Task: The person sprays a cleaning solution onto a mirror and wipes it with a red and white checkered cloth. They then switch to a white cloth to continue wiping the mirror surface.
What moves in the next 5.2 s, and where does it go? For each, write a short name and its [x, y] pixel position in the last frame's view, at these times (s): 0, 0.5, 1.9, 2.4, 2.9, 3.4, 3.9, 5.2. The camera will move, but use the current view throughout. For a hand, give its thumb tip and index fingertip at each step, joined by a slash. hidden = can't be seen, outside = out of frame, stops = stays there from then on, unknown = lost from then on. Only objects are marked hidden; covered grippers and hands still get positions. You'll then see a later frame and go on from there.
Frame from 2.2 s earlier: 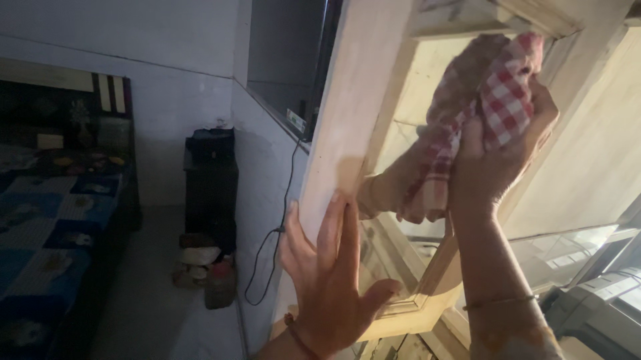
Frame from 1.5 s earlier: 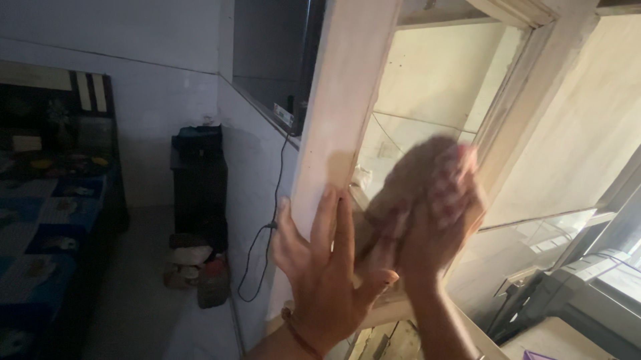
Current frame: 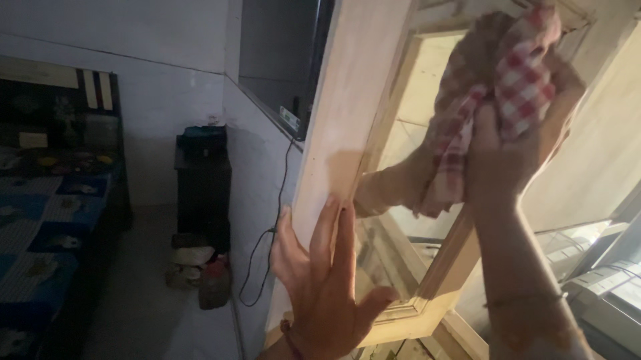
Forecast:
red and white checkered cloth: [506, 100] [444, 206] [379, 272] [409, 288] [402, 294] [372, 268] [420, 303] [421, 291]
left hand: [391, 290]/[342, 210] [396, 285]/[348, 208] [393, 285]/[351, 204] [393, 280]/[356, 205] [392, 282]/[356, 210] [391, 279]/[357, 211] [390, 276]/[356, 211] [378, 267]/[350, 206]
right hand: [487, 116]/[537, 74] [422, 214]/[467, 188] [353, 287]/[388, 280] [392, 285]/[428, 277] [395, 295]/[408, 279] [322, 300]/[373, 288] [404, 305]/[431, 293] [409, 295]/[446, 283]

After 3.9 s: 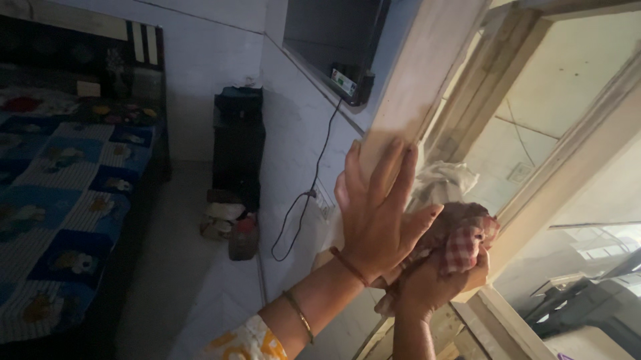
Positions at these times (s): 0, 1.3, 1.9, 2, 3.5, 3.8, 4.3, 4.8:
red and white checkered cloth: [458, 247] [460, 235] [421, 193] [420, 183] [418, 178] [416, 178] [485, 197] [417, 163]
left hand: [439, 210]/[409, 151] [428, 201]/[403, 146] [437, 211]/[406, 149] [438, 212]/[407, 149] [443, 216]/[404, 148] [434, 213]/[398, 150] [433, 216]/[392, 149] [439, 223]/[387, 145]
right hand: [442, 248]/[470, 238] [448, 239]/[486, 229] [405, 210]/[424, 194] [394, 208]/[411, 190] [395, 194]/[423, 172] [390, 197]/[423, 174] [470, 205]/[508, 185] [398, 178]/[432, 155]

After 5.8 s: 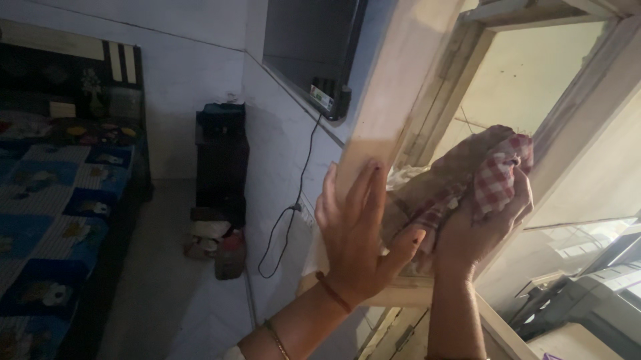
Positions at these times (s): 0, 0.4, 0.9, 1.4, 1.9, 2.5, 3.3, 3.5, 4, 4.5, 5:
red and white checkered cloth: [489, 185] [413, 163] [416, 160] [495, 171] [488, 160] [421, 140] [503, 148] [488, 137] [425, 124] [512, 143] [508, 136]
right hand: [477, 186]/[515, 171] [405, 175]/[438, 148] [393, 172]/[429, 145] [484, 177]/[525, 154] [476, 165]/[517, 141] [401, 167]/[438, 124] [488, 148]/[534, 125] [471, 139]/[512, 115] [407, 154]/[441, 106] [504, 140]/[545, 114] [495, 133]/[538, 114]

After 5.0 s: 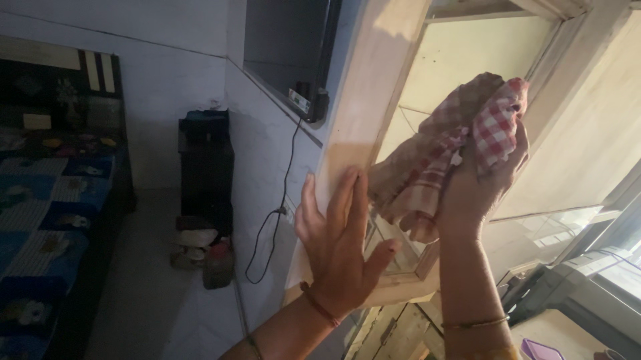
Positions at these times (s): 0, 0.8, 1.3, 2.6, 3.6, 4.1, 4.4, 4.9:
red and white checkered cloth: [486, 138] [415, 107] [501, 121] [515, 120] [415, 107] [452, 119] [529, 118] [524, 115]
left hand: [395, 241]/[357, 173] [396, 243]/[355, 178] [394, 246]/[355, 177] [395, 253]/[362, 185] [401, 252]/[359, 185] [394, 252]/[360, 185] stops
right hand: [473, 135]/[513, 117] [408, 137]/[436, 77] [489, 132]/[531, 102] [497, 125]/[544, 90] [406, 135]/[431, 93] [451, 146]/[465, 101] [506, 154]/[565, 99] [502, 141]/[561, 86]

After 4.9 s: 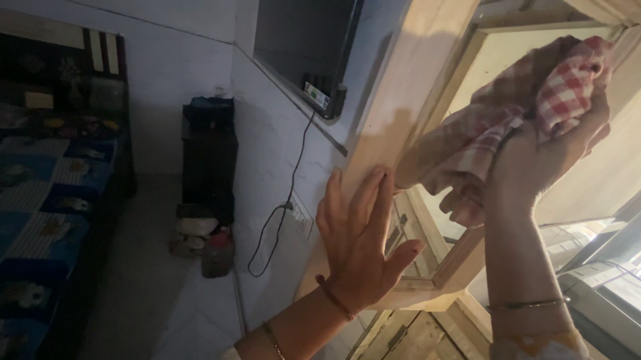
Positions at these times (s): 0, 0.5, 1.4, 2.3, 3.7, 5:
red and white checkered cloth: [551, 108] [458, 79] [568, 82] [454, 55] [403, 141] [402, 194]
left hand: [420, 243]/[383, 174] [417, 249]/[384, 177] [416, 242]/[383, 174] [412, 241]/[377, 172] [408, 233]/[371, 163] [426, 231]/[386, 158]
right hand: [525, 135]/[595, 78] [441, 116]/[479, 60] [543, 108]/[607, 54] [445, 86]/[485, 14] [382, 164]/[426, 129] [371, 219]/[410, 201]

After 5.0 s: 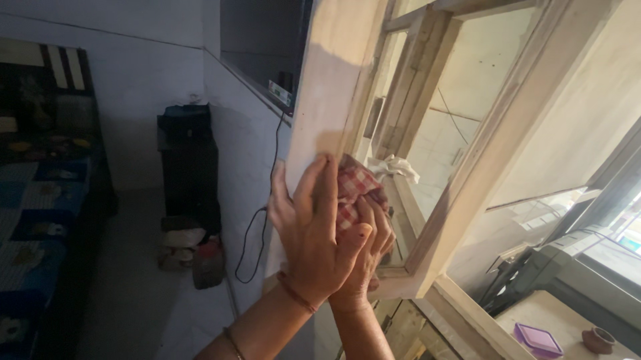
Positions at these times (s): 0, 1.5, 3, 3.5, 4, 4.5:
red and white checkered cloth: [354, 195] [344, 212] [351, 229] [346, 227] [401, 259] hidden
right hand: [326, 222]/[362, 201] [297, 255]/[334, 227] [324, 269]/[352, 257] [325, 272]/[350, 256] [394, 266]/[423, 250] [307, 272]/[331, 248]

